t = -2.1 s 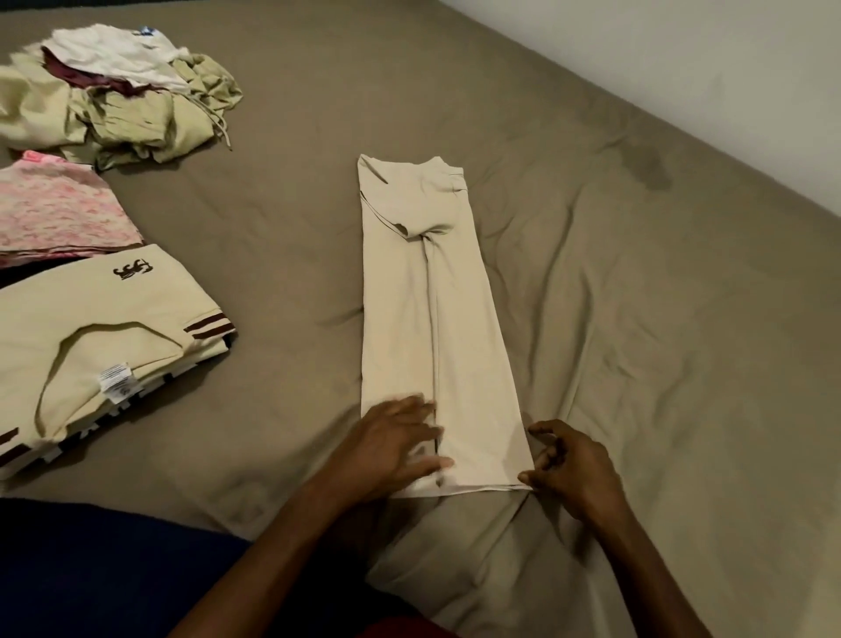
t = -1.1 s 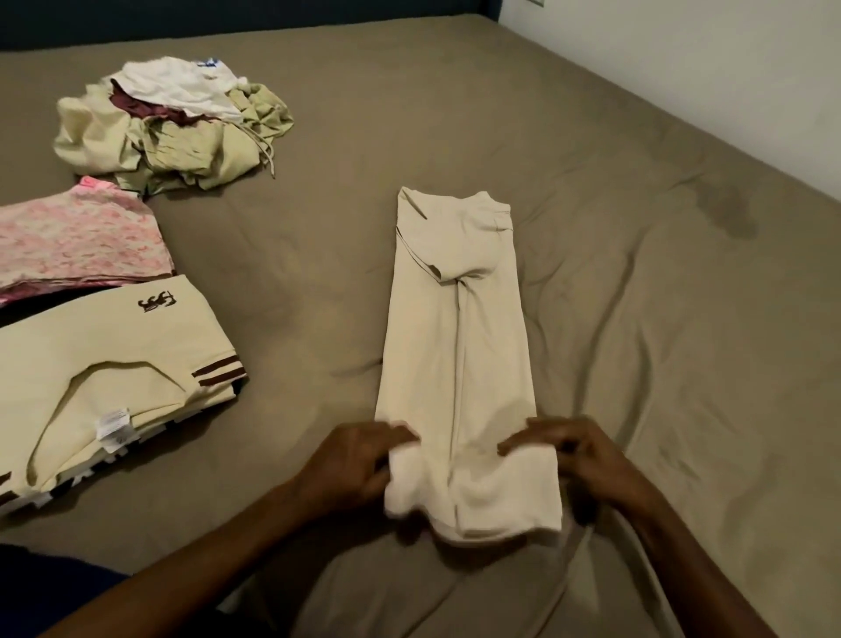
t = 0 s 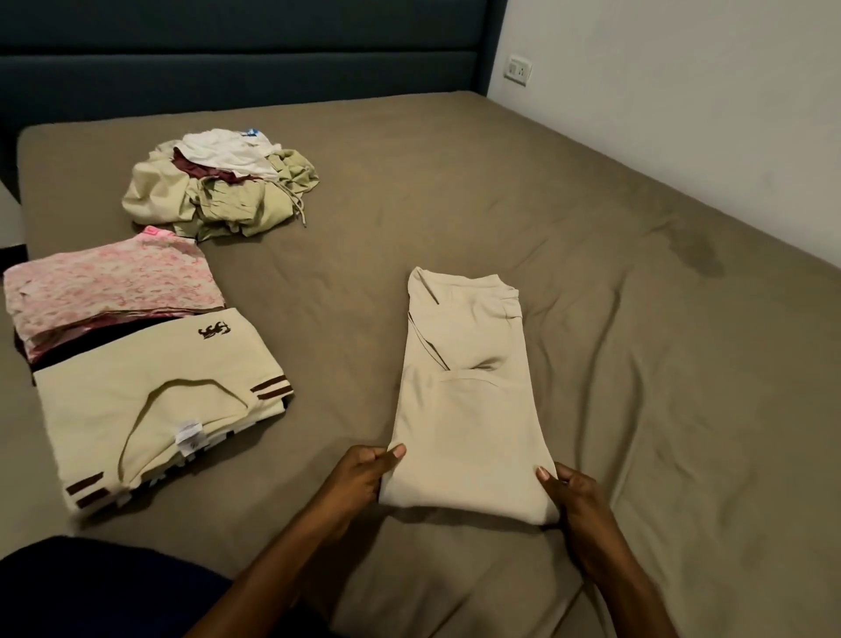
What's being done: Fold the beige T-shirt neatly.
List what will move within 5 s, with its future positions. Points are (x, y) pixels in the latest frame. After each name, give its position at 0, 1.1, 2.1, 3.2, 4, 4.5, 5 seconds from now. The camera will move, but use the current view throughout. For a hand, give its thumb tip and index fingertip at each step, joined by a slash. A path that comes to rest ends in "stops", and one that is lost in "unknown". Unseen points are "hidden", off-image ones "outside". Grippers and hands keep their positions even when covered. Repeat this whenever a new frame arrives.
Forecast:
beige T-shirt: (467, 399) (468, 448) (474, 450) (468, 360) (458, 492) stops
left hand: (403, 450)/(417, 466) (419, 461)/(417, 417) (392, 524)/(422, 494) (411, 360)/(416, 373) (390, 486)/(380, 500) (395, 452)/(370, 468) (400, 410)/(384, 414)
right hand: (536, 471)/(521, 466) (507, 472)/(511, 428) (547, 524)/(525, 491) (522, 376)/(517, 383) (541, 508)/(534, 522) (534, 456)/(531, 477) (535, 443)/(535, 446)

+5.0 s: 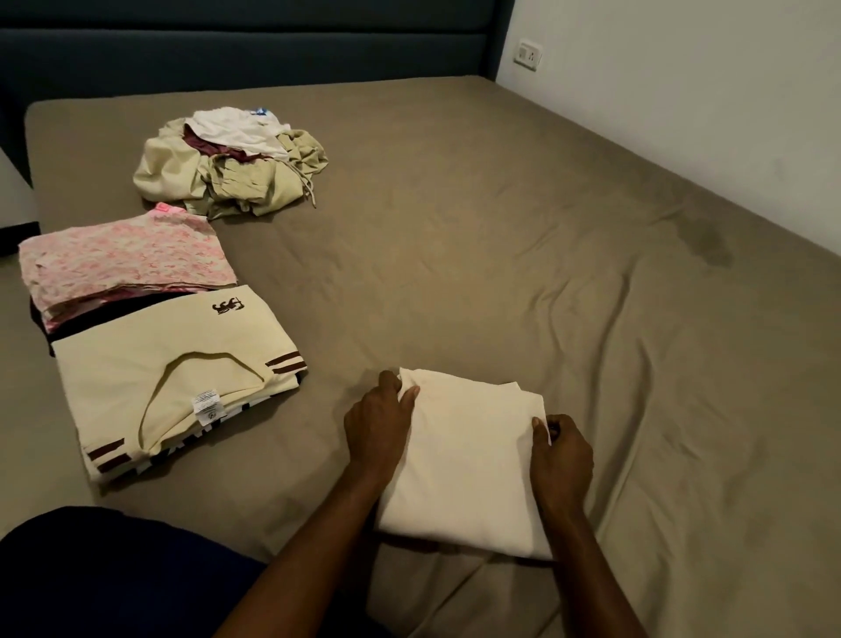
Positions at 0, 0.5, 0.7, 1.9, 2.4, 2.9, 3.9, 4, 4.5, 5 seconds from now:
beige T-shirt: (469, 463) (466, 462) (469, 464) (457, 415) (448, 430) (449, 428) (449, 428) (449, 429) (450, 432) (445, 427)
left hand: (414, 386)/(397, 390) (450, 441)/(430, 390) (448, 439)/(421, 386) (385, 373)/(387, 412) (416, 438)/(368, 396) (390, 467)/(390, 449) (378, 498)/(395, 457) (382, 496)/(401, 457) (399, 485)/(399, 475) (459, 471)/(453, 462)
right hand: (545, 420)/(545, 424) (489, 444)/(507, 402) (497, 443)/(511, 403) (519, 373)/(507, 404) (518, 444)/(528, 427) (517, 500)/(506, 437) (529, 483)/(522, 442) (526, 475)/(522, 433) (532, 496)/(502, 457) (470, 429)/(467, 390)

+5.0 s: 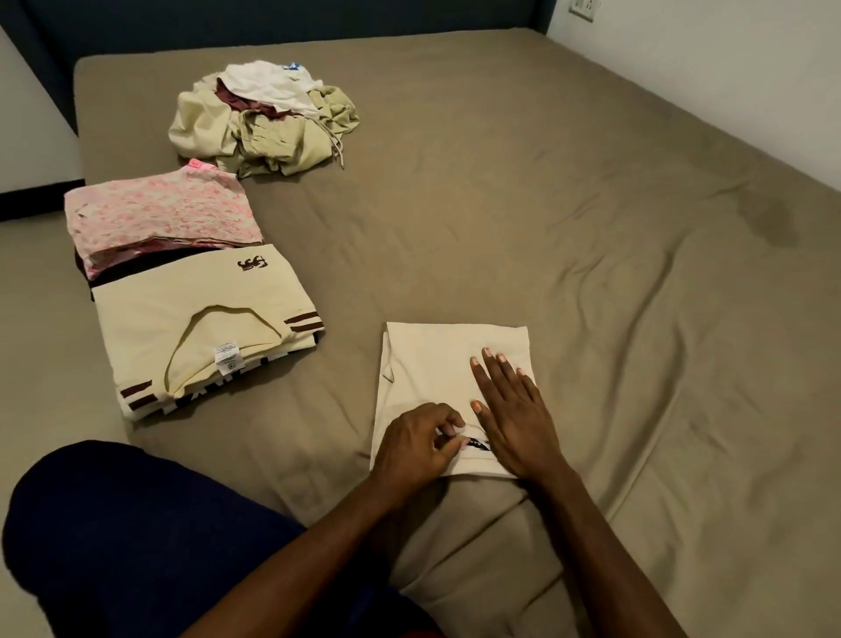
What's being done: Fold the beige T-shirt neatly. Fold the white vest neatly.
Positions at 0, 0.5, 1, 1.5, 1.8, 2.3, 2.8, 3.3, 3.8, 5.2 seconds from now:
beige T-shirt: (455, 395) (458, 400) (465, 398) (468, 395) (446, 385) (236, 304) (219, 329) (222, 336) (236, 336) (206, 322)
white printed vest: (272, 84) (272, 84) (272, 84) (272, 84) (272, 84) (272, 84) (272, 84) (272, 84) (272, 84) (298, 112)
left hand: (465, 439)/(460, 429) (377, 387)/(359, 385) (395, 376)/(380, 399) (388, 366)/(387, 376) (354, 344)/(372, 348) (96, 284)/(125, 301) (91, 321)/(64, 296) (165, 302)/(135, 281) (177, 277)/(166, 259) (313, 163)/(314, 167)
right hand: (480, 399)/(481, 360) (512, 386)/(548, 370) (516, 378)/(509, 375) (521, 376)/(514, 360) (503, 358)/(496, 339) (286, 252)/(279, 241) (262, 268)/(263, 247) (206, 294)/(209, 262) (256, 237)/(255, 231) (326, 183)/(324, 177)

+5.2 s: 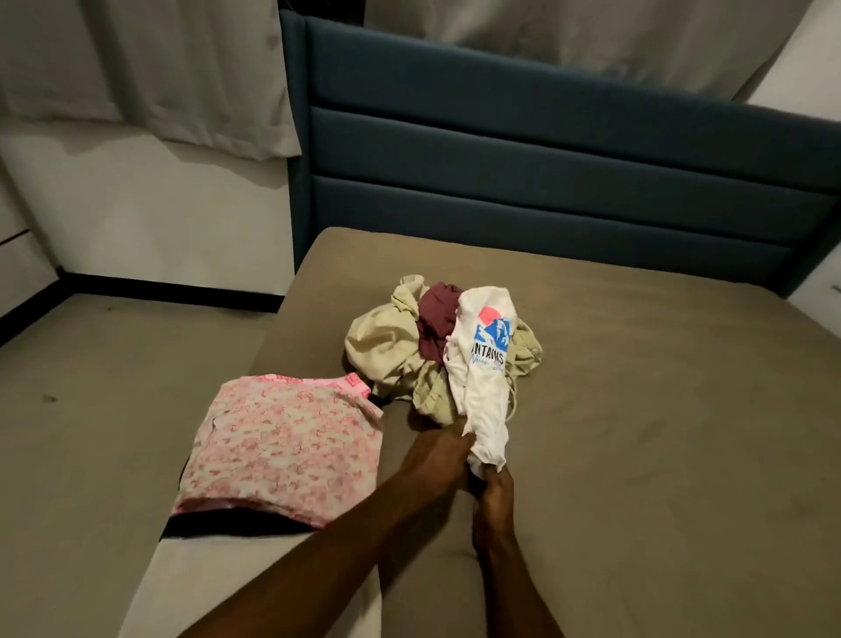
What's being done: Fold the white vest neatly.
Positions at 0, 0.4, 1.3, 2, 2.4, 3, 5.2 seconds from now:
white printed vest: (482, 371) (514, 550) outside outside outside outside outside
left hand: (476, 453)/(474, 437) outside outside outside outside outside outside
right hand: (480, 459)/(480, 445) outside outside outside unknown

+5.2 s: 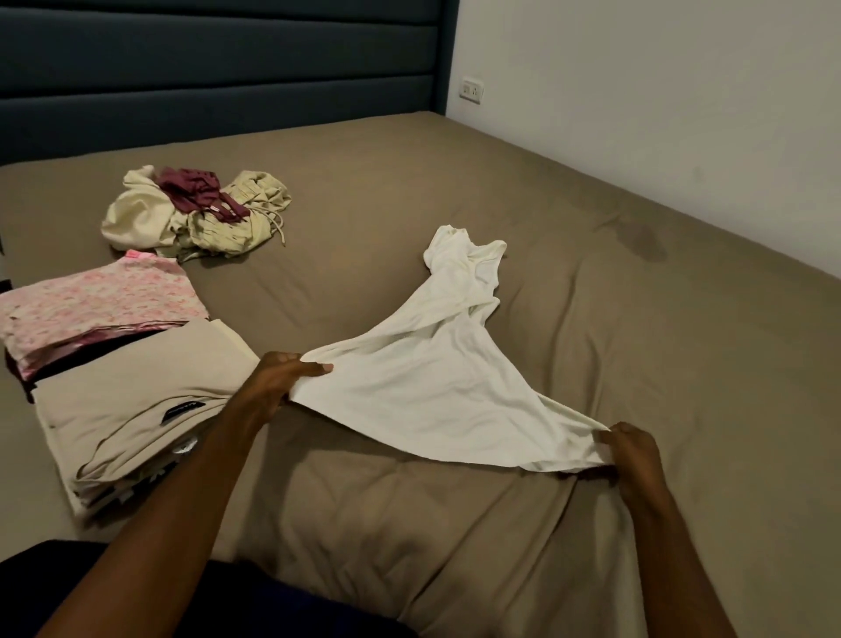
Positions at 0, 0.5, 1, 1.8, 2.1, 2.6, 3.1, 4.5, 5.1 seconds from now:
white printed vest: (444, 375) (446, 378) (448, 272) (499, 149) (465, 357) (468, 391) (457, 214) (462, 433) (441, 418)
left hand: (333, 372)/(319, 372) (297, 362)/(298, 370) (290, 212)/(299, 224) (249, 151)/(259, 131) (252, 462)/(265, 455) (303, 417)/(316, 434) (264, 123)/(274, 132) (256, 586)/(242, 565) (309, 371)/(298, 360)

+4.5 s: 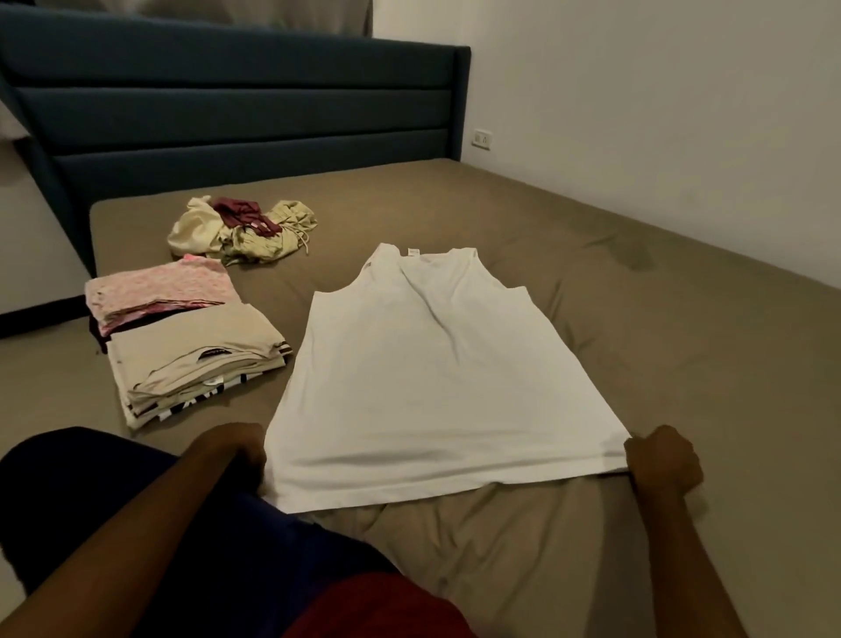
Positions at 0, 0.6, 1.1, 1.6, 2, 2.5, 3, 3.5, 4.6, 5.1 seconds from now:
white printed vest: (434, 379) (426, 383) (434, 356) (427, 358) (429, 351) (430, 358) (426, 365) (426, 368) (422, 372) (426, 365)
left hand: (258, 483)/(250, 472) (316, 337)/(308, 328) (338, 294)/(328, 295) (322, 292)/(313, 299) (316, 288)/(306, 291) (318, 286)/(297, 291) (303, 327)/(289, 331) (343, 377)/(325, 357) (326, 430)/(269, 433) (306, 479)/(296, 464)
right hand: (638, 456)/(649, 458) (546, 333)/(547, 326) (523, 296)/(525, 292) (536, 291)/(535, 293) (544, 291)/(539, 287) (536, 286)/(537, 286) (555, 313)/(562, 324) (564, 352)/(573, 371) (610, 413)/(632, 440) (639, 424)/(660, 444)

